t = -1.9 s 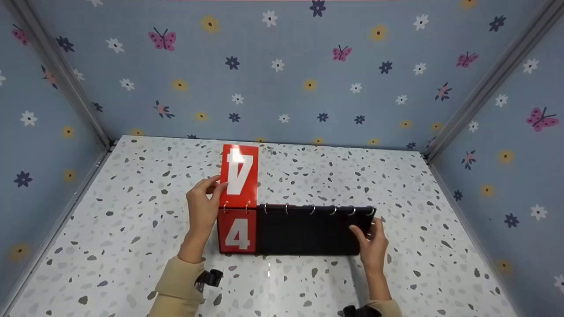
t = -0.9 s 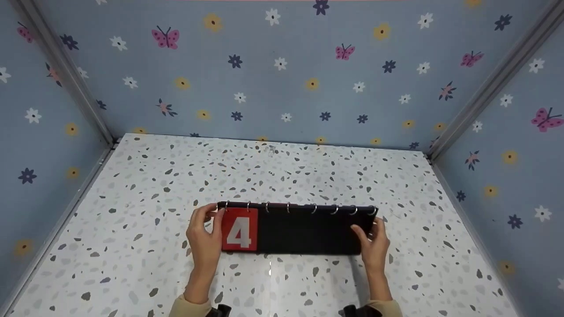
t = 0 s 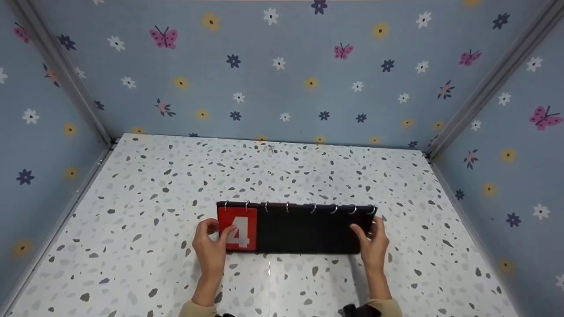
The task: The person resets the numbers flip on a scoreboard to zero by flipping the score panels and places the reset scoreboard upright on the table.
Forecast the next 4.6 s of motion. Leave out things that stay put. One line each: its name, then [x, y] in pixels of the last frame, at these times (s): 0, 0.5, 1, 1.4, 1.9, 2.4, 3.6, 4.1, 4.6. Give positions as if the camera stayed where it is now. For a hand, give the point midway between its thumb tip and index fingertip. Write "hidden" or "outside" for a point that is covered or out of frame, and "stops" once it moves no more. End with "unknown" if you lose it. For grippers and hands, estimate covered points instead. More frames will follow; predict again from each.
red number card (4 front, 5 back): [238, 230] [234, 229] [232, 234] [232, 241] [233, 244] [226, 222] [238, 177] hidden hidden
left hand: [221, 220] [219, 220] [215, 220] [218, 223] [213, 225] [211, 211] [216, 177] [208, 189] [214, 211]

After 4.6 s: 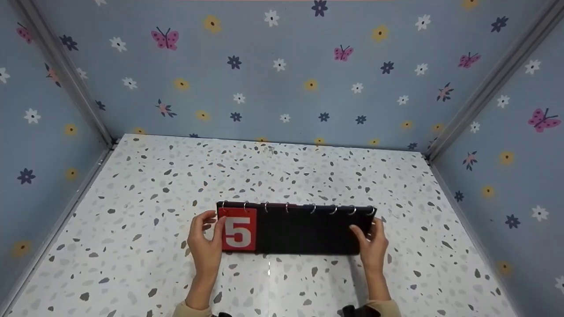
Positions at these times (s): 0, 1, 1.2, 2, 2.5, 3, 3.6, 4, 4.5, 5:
red number card (5 front, 6 back): [238, 230] [236, 230] [233, 230] [233, 241] [230, 234] [232, 205] [235, 175] [238, 177] [238, 190] hidden
left hand: [214, 211] [218, 220] [218, 221] [215, 223] [210, 219] unknown

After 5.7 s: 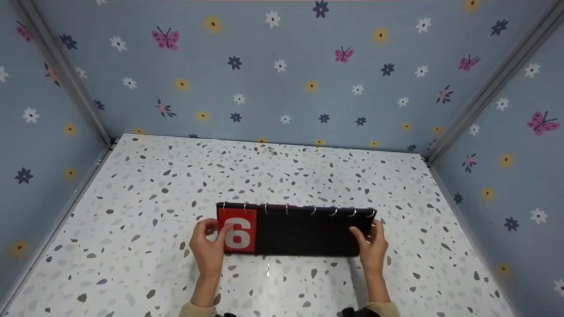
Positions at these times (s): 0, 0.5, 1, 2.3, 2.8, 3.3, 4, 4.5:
red number card (6 front, 7 back): [237, 231] [234, 231] [232, 242] [233, 188] [239, 174] hidden hidden hidden
left hand: [219, 219] [217, 220] [215, 224] [214, 189] [218, 177] [218, 183] [220, 214] [222, 221]

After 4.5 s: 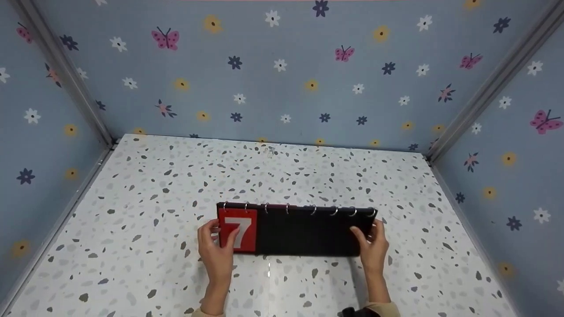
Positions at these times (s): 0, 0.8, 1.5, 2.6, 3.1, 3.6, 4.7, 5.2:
red number card (7 front, 8 back): [238, 231] [236, 233] [234, 241] [221, 206] [232, 181] [240, 172] hidden hidden
left hand: [223, 221] [219, 224] [218, 226] [212, 204] [214, 182] [220, 172] [218, 207] [221, 220]

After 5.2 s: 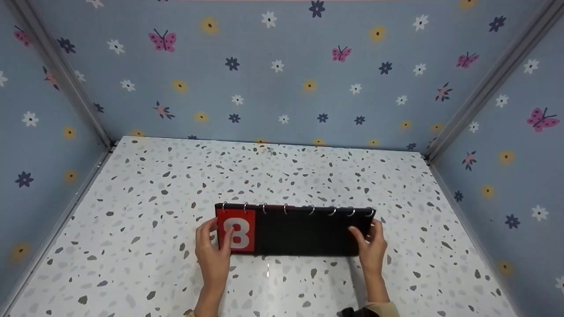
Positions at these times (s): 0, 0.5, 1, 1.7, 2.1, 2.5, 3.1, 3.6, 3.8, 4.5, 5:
red number card (8 front, 9 back): [236, 232] [238, 231] [236, 233] [232, 245] [230, 244] [228, 235] [232, 193] [236, 176] [239, 174] hidden hidden
left hand: [220, 221] [222, 224] [219, 224] [213, 227] [210, 223] [209, 218] [209, 193] [215, 177] [217, 174] [215, 186] [213, 208]

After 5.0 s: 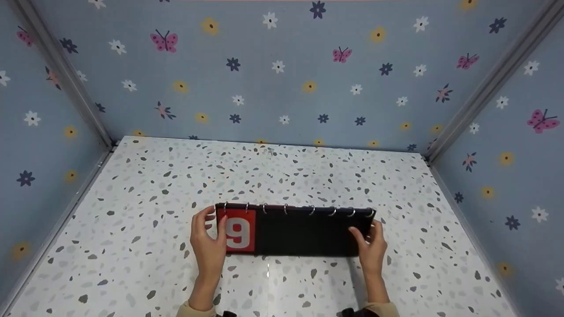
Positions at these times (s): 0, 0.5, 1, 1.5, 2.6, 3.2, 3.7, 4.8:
red number card (9 front, 0 back): [237, 232] [237, 232] [240, 230] [238, 236] [229, 215] [235, 187] [241, 174] hidden
left hand: [214, 208] [218, 216] [223, 218] [217, 221] [210, 210] [214, 188] [219, 178] [215, 200]

